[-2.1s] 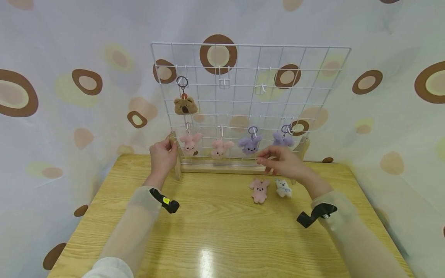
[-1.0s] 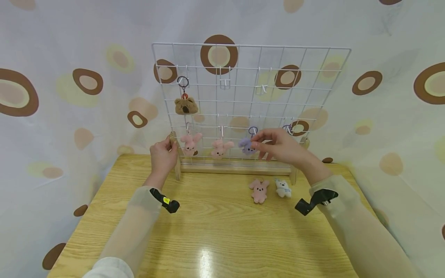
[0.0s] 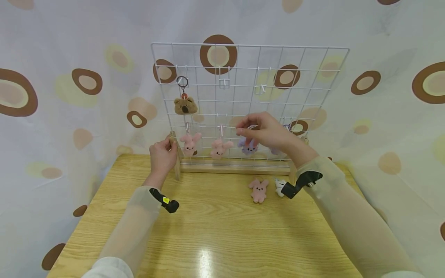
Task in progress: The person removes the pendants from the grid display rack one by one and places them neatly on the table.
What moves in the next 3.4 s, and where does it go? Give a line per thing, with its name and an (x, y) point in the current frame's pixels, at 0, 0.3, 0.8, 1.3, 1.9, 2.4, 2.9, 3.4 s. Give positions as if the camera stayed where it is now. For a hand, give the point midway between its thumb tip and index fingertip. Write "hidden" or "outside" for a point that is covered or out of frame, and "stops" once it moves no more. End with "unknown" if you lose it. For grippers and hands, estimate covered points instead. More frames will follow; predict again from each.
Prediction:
right hand: (242, 132) (237, 128) (227, 123) (218, 117) (208, 111) (199, 105) (194, 95) (194, 91)

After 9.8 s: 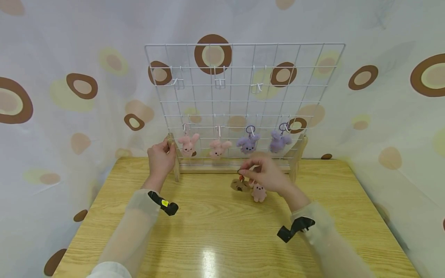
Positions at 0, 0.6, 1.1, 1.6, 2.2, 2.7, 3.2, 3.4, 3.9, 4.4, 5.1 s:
brown plush capybara keychain: (241, 185) (236, 193) (238, 196) (241, 194) (240, 192) stops
right hand: (245, 171) (243, 180) (243, 183) (244, 179) (243, 178) (242, 173) (243, 171) (243, 171) (250, 168) (259, 167) (272, 162)

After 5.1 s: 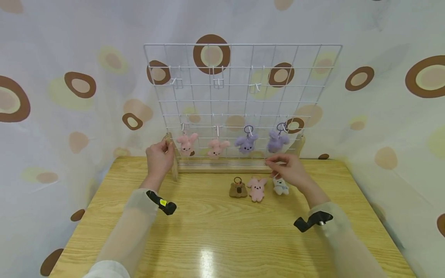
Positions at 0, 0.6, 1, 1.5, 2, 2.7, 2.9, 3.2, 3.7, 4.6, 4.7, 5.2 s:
purple plush bunny keychain: (277, 141) (277, 141) (277, 141) (277, 141) (275, 142) (276, 143) (279, 146) (278, 147) (280, 152) (257, 171) (253, 173) (240, 180)
right hand: (270, 162) (281, 147) (286, 138) (288, 131) (287, 132) (287, 131) (288, 131) (289, 132) (290, 137) (266, 157) (262, 158) (248, 166)

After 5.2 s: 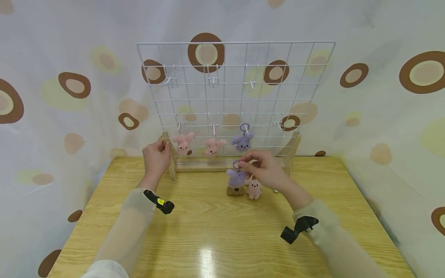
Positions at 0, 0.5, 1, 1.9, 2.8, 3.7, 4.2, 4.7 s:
purple plush bunny keychain: (236, 178) (229, 183) (222, 186) (209, 193) (214, 188) stops
right hand: (244, 164) (236, 168) (228, 171) (216, 178) (221, 172) stops

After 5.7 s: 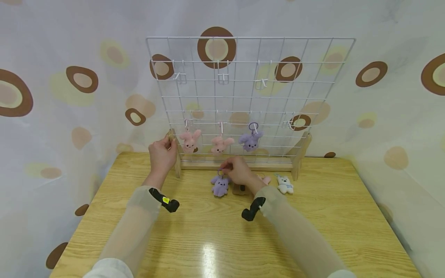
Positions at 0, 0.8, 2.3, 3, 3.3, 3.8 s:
right hand: (227, 169) (230, 169) (258, 141) (260, 133) stops

